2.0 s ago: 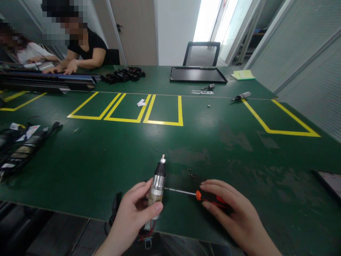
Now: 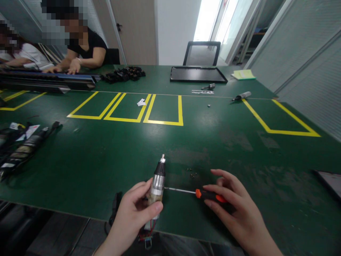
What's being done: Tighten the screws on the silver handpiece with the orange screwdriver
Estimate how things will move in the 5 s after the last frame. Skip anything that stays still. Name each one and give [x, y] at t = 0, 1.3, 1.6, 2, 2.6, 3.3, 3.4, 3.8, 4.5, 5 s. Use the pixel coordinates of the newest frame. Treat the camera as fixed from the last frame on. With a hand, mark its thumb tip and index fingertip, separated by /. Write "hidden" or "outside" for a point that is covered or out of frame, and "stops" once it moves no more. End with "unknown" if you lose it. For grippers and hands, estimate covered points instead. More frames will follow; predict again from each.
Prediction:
right hand: [209, 196]/[203, 188] [210, 195]/[199, 192] [209, 199]/[204, 187] [204, 202]/[201, 194] [209, 198]/[202, 186] [205, 201]/[198, 191] [209, 196]/[200, 194] [206, 195]/[201, 187] [210, 197]/[203, 186] [209, 195]/[202, 192]

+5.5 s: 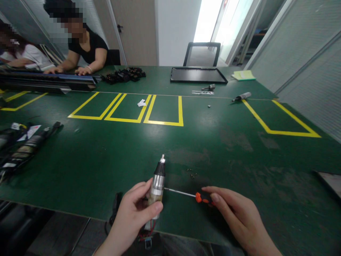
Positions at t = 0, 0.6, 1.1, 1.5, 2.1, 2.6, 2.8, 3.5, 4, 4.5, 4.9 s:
right hand: [213, 195]/[203, 191] [209, 197]/[207, 195] [211, 199]/[207, 194] [210, 196]/[204, 190] [214, 196]/[206, 187] [208, 200]/[203, 194] [208, 202]/[206, 196] [209, 198]/[202, 192] [214, 197]/[202, 191] [208, 200]/[200, 190] [207, 203]/[199, 193]

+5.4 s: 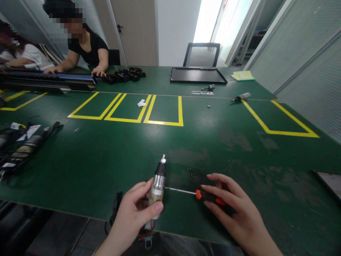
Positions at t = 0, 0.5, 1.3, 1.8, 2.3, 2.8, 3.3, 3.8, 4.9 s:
orange and black screwdriver: [199, 194] [199, 196] [198, 196] [199, 195] [220, 179] [180, 181] [173, 184] [206, 172] [241, 185]
silver handpiece with beige band: [157, 193] [157, 193] [157, 193] [157, 193] [155, 192] [156, 190] [157, 189] [156, 186] [132, 184]
left hand: [163, 202]/[162, 184] [163, 201]/[162, 185] [162, 202]/[160, 184] [163, 202]/[161, 183] [160, 199]/[158, 181] [159, 202]/[160, 181] [160, 203]/[161, 181] [158, 196]/[159, 179] [142, 213]/[129, 178]
right hand: [209, 197]/[201, 188] [205, 200]/[199, 196] [208, 199]/[200, 192] [207, 196]/[200, 194] [219, 187]/[217, 177] [175, 192]/[171, 191] [168, 191]/[165, 196] [205, 177]/[204, 182] [229, 184]/[226, 181]

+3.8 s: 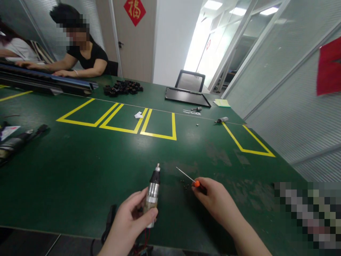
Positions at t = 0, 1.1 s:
orange and black screwdriver: [197, 183] [225, 195]
silver handpiece with beige band: [152, 197] [125, 196]
left hand: [155, 207]/[155, 190] [134, 228]/[123, 190]
right hand: [196, 188]/[195, 193] [216, 194]/[212, 191]

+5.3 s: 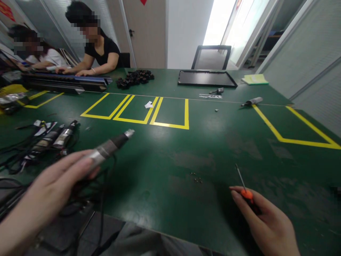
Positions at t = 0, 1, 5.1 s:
silver handpiece with smooth barrel: hidden [150, 196] [18, 141]
right hand: [233, 193]/[231, 190] [241, 193]/[243, 187] [237, 192]/[235, 188]

